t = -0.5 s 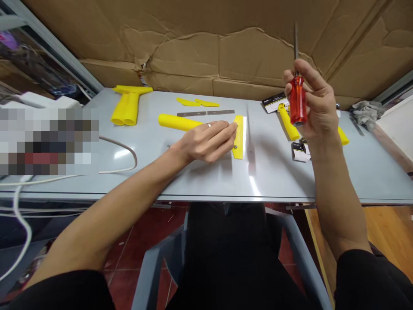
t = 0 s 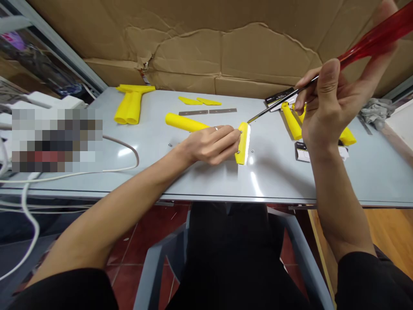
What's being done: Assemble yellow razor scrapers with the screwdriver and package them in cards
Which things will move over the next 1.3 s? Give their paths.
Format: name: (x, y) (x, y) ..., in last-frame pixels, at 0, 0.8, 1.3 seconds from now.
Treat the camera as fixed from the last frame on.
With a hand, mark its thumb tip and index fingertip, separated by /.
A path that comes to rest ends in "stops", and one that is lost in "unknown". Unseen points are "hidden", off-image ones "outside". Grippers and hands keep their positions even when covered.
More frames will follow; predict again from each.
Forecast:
red-handled screwdriver: (309, 79) (325, 70) (326, 69)

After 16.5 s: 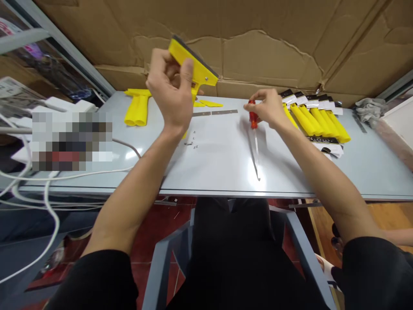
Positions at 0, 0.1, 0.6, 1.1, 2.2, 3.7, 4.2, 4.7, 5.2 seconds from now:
red-handled screwdriver: (254, 133) (248, 144) (194, 156) stops
yellow scraper with blade: (192, 90) (187, 94) (197, 108) (199, 113) (201, 114) (220, 105) (249, 137) (247, 141) (247, 134)
black and white packaging card: hidden (315, 147) (315, 147) (315, 147) (313, 148) (247, 135) (245, 119) (241, 126) (232, 113)
left hand: (187, 55)/(179, 67) (173, 54)/(174, 69) (203, 92)/(195, 87) (204, 96)/(197, 92) (203, 100)/(195, 93) (221, 95)/(208, 85) (235, 99)/(236, 103) (242, 125)/(242, 100) (232, 109)/(228, 92)
right hand: (245, 107)/(248, 105) (240, 115)/(245, 113) (325, 151)/(312, 133) (320, 150)/(310, 134) (311, 141)/(329, 129) (233, 148)/(248, 120) (256, 97)/(232, 112) (261, 96)/(221, 124) (245, 136)/(236, 113)

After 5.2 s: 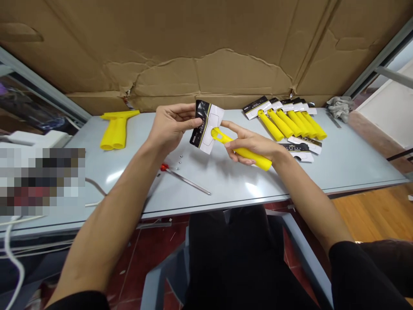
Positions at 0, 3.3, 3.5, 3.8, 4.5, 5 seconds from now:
red-handled screwdriver: (179, 176) (295, 114) (289, 119) (284, 115) (260, 150) (262, 158)
yellow scraper with blade: (230, 142) (264, 122) stops
black and white packaging card: (206, 126) (251, 106) stops
yellow scraper handle: (120, 129) (212, 141) (214, 145) (213, 151) stops
metal razor blade: hidden (177, 128) (177, 128) (178, 127) (181, 125) (188, 117)
left hand: (207, 122)/(202, 106) (217, 142)/(220, 133) (216, 148)/(215, 143) (199, 128)/(198, 130) (182, 130)/(177, 128) (202, 121)/(198, 109)
right hand: (222, 146)/(214, 124) (286, 79)/(281, 96) (288, 76)/(273, 93) (300, 89)/(296, 88) (245, 125)/(243, 122) (241, 132)/(244, 125)

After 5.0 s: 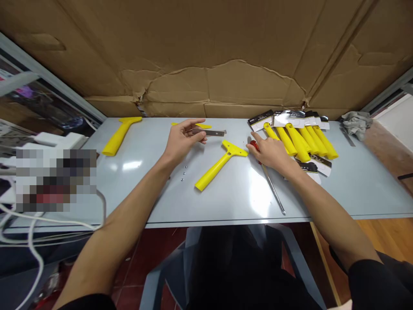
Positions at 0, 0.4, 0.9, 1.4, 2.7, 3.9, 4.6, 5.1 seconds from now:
yellow scraper handle: (219, 165) (219, 165) (217, 165) (211, 146) (212, 152) (200, 169) (207, 172) (208, 169)
metal razor blade: (196, 132) (219, 137) (234, 137) (250, 137) (241, 150) (237, 134) (262, 132) (247, 158)
left hand: (208, 135)/(206, 121) (215, 138)/(209, 126) (228, 159)/(223, 143) (220, 147)/(223, 140) (224, 150)/(222, 147) (221, 139)/(220, 152) (233, 151)/(227, 162) (232, 157)/(227, 168)
right hand: (247, 145)/(250, 137) (233, 143)/(234, 134) (249, 136)/(249, 132) (258, 133)/(264, 117) (246, 144)/(258, 111) (244, 156)/(252, 154) (273, 122)/(271, 102) (244, 159)/(256, 109)

